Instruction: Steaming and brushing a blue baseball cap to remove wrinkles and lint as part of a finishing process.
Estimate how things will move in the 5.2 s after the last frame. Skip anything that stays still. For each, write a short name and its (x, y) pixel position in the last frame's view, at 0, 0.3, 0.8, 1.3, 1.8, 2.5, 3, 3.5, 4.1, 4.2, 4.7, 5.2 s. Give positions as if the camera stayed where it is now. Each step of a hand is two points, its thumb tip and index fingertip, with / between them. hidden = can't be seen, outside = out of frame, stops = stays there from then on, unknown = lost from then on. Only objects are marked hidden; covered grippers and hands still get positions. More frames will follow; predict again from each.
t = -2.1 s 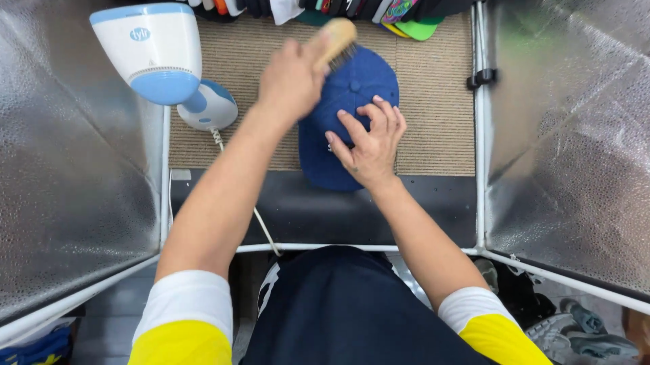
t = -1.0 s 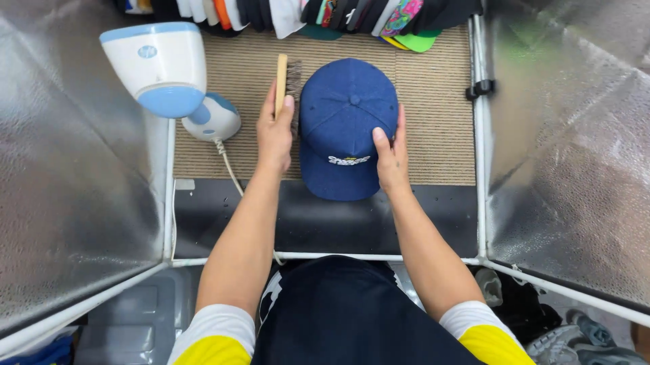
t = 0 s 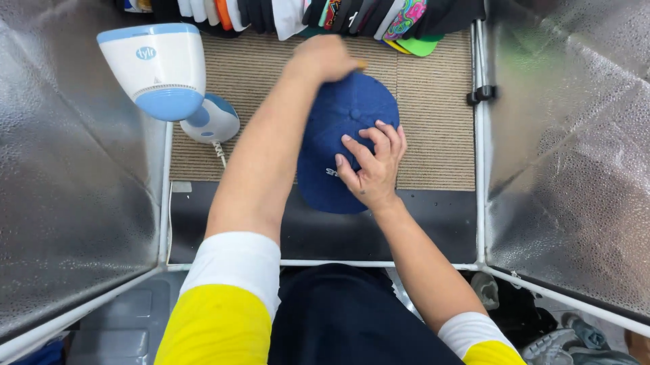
wooden bristle brush: (355, 65) (315, 43) (324, 72) (351, 91) (357, 65) (364, 99) (303, 96) (284, 126) (321, 109) (322, 98) (321, 103) (301, 89)
left hand: (362, 69)/(344, 65) (320, 65)/(308, 56) (329, 94)/(325, 72) (341, 108)/(340, 82) (359, 93)/(358, 76) (351, 112)/(350, 88) (299, 123)/(285, 94) (285, 135)/(273, 118) (328, 136)/(317, 105) (323, 128)/(310, 98) (317, 125)/(307, 97) (296, 85)/(292, 92)
right hand: (338, 153)/(343, 139) (337, 152)/(343, 139) (339, 152)/(345, 140) (338, 152)/(345, 138) (338, 154)/(345, 143) (370, 124)/(370, 118) (348, 84)/(351, 66) (351, 81)/(355, 64) (379, 79)/(377, 78) (380, 79)/(378, 79) (348, 141)/(351, 139) (349, 146)/(349, 142)

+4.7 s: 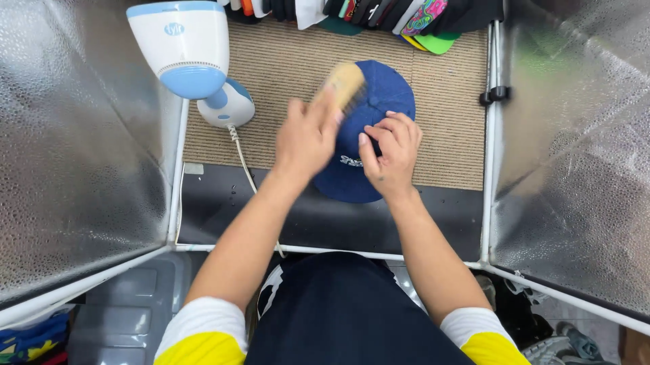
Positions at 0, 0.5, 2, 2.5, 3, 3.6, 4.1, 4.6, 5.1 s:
wooden bristle brush: (340, 91) (318, 79) (402, 55) (422, 94) (419, 114) (424, 140) (406, 113) (319, 166) (420, 174)
left hand: (335, 113)/(327, 85) (314, 74)/(309, 82) (368, 160)/(346, 136) (362, 126)/(345, 123) (353, 106)/(352, 93) (352, 105)/(353, 93) (320, 165)/(314, 157) (307, 167)/(322, 171) (319, 166)/(325, 172)
right hand: (365, 130)/(368, 129) (366, 135)/(366, 131) (403, 72)/(408, 59) (418, 101)/(426, 86) (414, 132)/(430, 110) (428, 149)/(443, 129) (387, 140)/(408, 118) (319, 188)/(321, 166) (416, 195)/(421, 176)

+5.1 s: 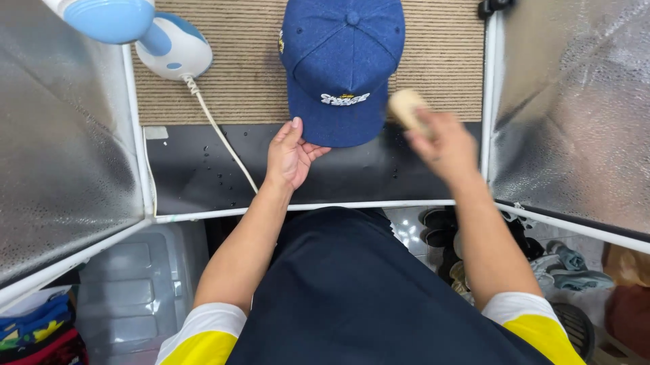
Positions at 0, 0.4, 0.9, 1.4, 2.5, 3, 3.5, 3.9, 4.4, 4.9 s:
wooden bristle brush: (412, 114) (360, 121) (412, 100) (285, 100) (347, 112) (400, 78) outside (361, 12) outside (413, 11)
left hand: (298, 118)/(305, 124) (294, 117)/(301, 123) (297, 118)/(304, 123) (312, 139)/(314, 133) (314, 134)/(314, 134) (311, 133)/(311, 135) (350, 74)/(322, 32) stops
right hand: (409, 138)/(413, 116) (374, 146)/(377, 124) (407, 123)/(415, 102) (289, 126)/(289, 101) (367, 125)/(361, 105) (395, 97)/(421, 69) (392, 35)/(406, 2) (376, 43)/(381, 7) outside (414, 31)/(419, 10)

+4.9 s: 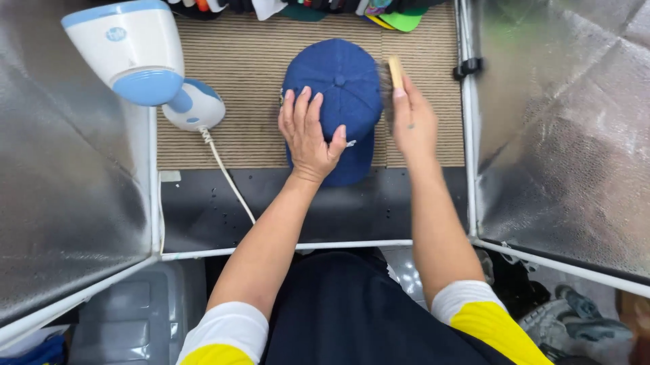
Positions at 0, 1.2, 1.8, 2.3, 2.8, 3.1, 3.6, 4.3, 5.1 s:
wooden bristle brush: (394, 81) (375, 51) (393, 64) (390, 46) (369, 71) (363, 38) (324, 51) (275, 68) (279, 86)
left hand: (347, 130)/(323, 97) (344, 130)/(320, 98) (342, 131)/(319, 99) (342, 109)/(315, 82) (361, 87)/(371, 63) (358, 65)/(356, 47) (297, 52)/(278, 52) (280, 73)/(273, 67) (297, 109)/(282, 94)
right hand: (396, 96)/(400, 80) (372, 71)/(380, 50) (395, 76)/(396, 70) (371, 77)/(406, 51) (328, 134)/(328, 122) (327, 132)/(326, 119) (326, 132)/(326, 119) (325, 135)/(326, 119) (350, 115)/(345, 110)

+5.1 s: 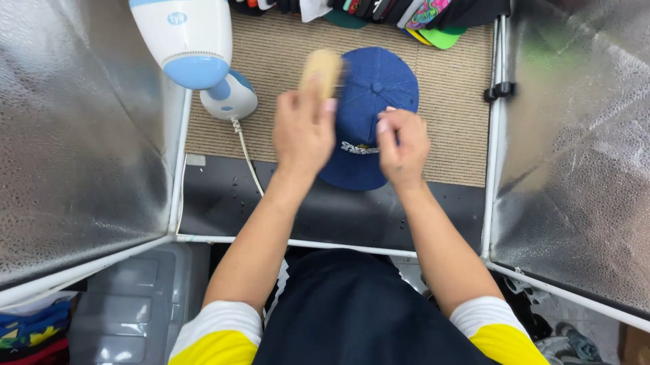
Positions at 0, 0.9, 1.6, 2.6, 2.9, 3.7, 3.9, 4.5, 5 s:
wooden bristle brush: (321, 79) (321, 115) (305, 143) (292, 145) (314, 183) (434, 152) (419, 144) (462, 110) (469, 128)
left hand: (335, 103)/(322, 87) (343, 127)/(324, 100) (325, 168)/(312, 140) (299, 167)/(287, 143) (326, 209)/(316, 181) (331, 153)/(332, 153) (336, 157)/(334, 156) stops
right hand: (386, 116)/(382, 111) (401, 69)/(398, 53) (402, 70)/(400, 54) (407, 69)/(409, 56) (323, 215)/(313, 187) (409, 179)/(431, 159) (399, 173)/(413, 148) (414, 152)/(442, 129) (458, 127)/(461, 135)

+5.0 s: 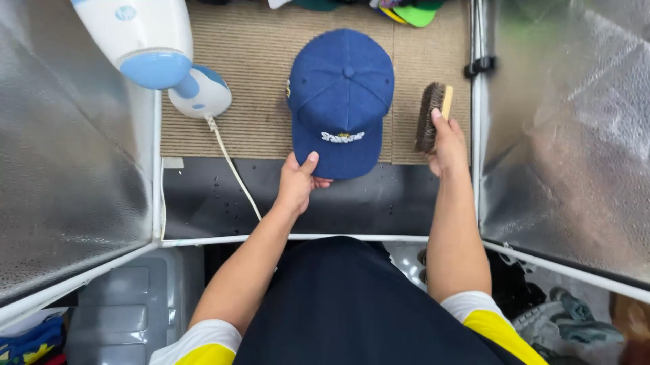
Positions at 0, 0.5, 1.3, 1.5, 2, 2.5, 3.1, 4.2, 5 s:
blue baseball cap: (340, 103) (340, 103) (340, 108) (340, 107) (341, 101) (343, 98) (346, 103) (389, 68) (323, 158)
wooden bristle brush: (434, 119) (432, 138) stops
black cylindrical cap mold: hidden hidden hidden hidden hidden hidden hidden outside (429, 46)
left hand: (312, 155)/(311, 154) (297, 98)/(271, 97) (307, 70)/(295, 77) (317, 52)/(310, 65) (319, 57)/(316, 55) (319, 57)/(314, 33) (315, 91)/(291, 87) (365, 52)/(335, 41) (298, 115)/(317, 112)
right hand: (433, 112)/(439, 119) (409, 96)/(418, 92) (380, 74)/(381, 78) (372, 60)/(369, 63) (367, 66)/(363, 55) (365, 66)/(363, 46) (372, 81)/(381, 62) (424, 57)/(449, 38) (366, 164)/(387, 98)

